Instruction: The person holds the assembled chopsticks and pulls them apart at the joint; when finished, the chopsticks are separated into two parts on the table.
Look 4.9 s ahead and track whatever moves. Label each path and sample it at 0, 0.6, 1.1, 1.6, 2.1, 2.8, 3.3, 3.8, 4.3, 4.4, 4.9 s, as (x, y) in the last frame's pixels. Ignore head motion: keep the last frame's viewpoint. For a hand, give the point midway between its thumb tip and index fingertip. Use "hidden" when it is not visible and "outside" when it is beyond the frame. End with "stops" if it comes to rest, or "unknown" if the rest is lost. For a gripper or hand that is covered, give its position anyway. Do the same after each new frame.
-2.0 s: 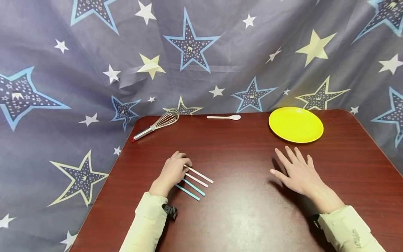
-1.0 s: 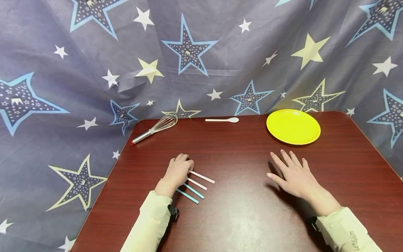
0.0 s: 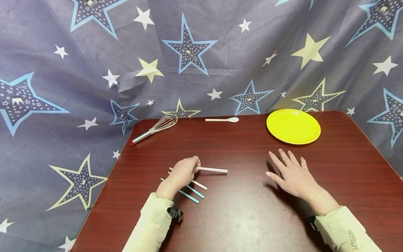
pink chopstick (handle section): (209, 169) (223, 168) (238, 171) (245, 177) (244, 180) stops
left hand: (195, 168) (209, 168) (224, 173) (232, 179) (237, 180) (234, 183) (236, 184) stops

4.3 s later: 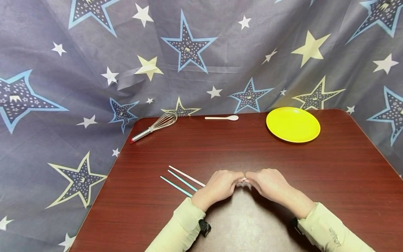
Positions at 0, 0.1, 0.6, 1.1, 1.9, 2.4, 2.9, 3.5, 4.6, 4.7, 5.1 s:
pink chopstick (handle section): (245, 180) (245, 180) (245, 180) (248, 181) (260, 175) (263, 177) (260, 187) (261, 192) stops
left hand: (237, 181) (237, 181) (237, 182) (236, 180) (226, 170) (221, 167) (223, 165) (226, 166) stops
right hand: (245, 182) (245, 182) (246, 182) (247, 182) (257, 177) (261, 179) (259, 187) (263, 192) stops

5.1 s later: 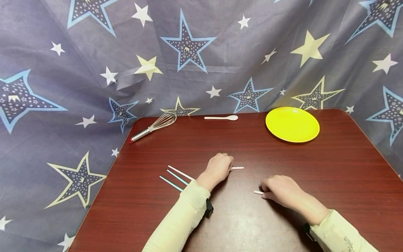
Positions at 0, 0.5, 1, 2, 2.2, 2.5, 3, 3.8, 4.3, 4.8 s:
pink chopstick (handle section): (186, 176) (186, 176) (186, 176) (186, 176) (186, 176) (186, 176) (190, 179) (190, 176) (192, 173) (201, 173)
left hand: (226, 168) (222, 168) (208, 170) (182, 172) (180, 173) (178, 172) (178, 173) (176, 172) (176, 169) (187, 169)
right hand: (261, 194) (260, 193) (260, 190) (257, 187) stops

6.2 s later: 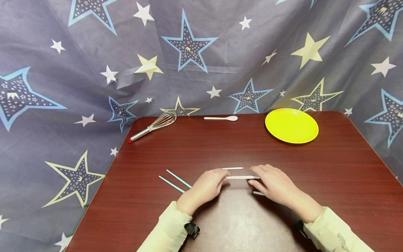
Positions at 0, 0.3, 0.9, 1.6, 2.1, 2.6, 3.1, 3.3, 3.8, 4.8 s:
pink chopstick (handle section): (240, 177) (242, 179) (242, 181) (242, 182) (243, 183) (242, 182) (242, 182) (243, 182) (243, 183) (250, 181)
left hand: (225, 177) (230, 180) (235, 182) (235, 184) (236, 184) (237, 183) (235, 184) (235, 184) (234, 184) (229, 179)
right hand: (245, 176) (243, 179) (242, 185) (243, 186) (243, 185) (242, 184) (242, 184) (242, 184) (241, 185) (248, 184)

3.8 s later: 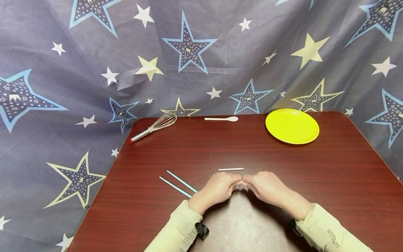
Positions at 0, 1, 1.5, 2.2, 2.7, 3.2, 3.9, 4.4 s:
pink chopstick (handle section): (243, 183) (251, 181) (257, 178) (262, 176) (262, 177) (262, 181) (261, 187) (262, 188)
pink chopstick tip section: hidden (235, 178) (228, 171) (227, 171) (227, 170) (230, 169) (234, 171) (234, 170)
left hand: (234, 185) (229, 180) (221, 176) (220, 172) (217, 172) (221, 170) stops
right hand: (242, 186) (248, 185) (254, 180) (260, 179) (263, 180) (262, 181) (263, 188) (262, 189)

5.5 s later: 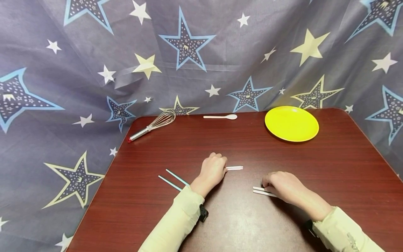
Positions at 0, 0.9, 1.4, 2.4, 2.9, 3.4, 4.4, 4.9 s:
left hand: (220, 168) (221, 167) (214, 168) (186, 173) (176, 178) stops
right hand: (261, 189) (263, 190) (261, 188) (255, 182) stops

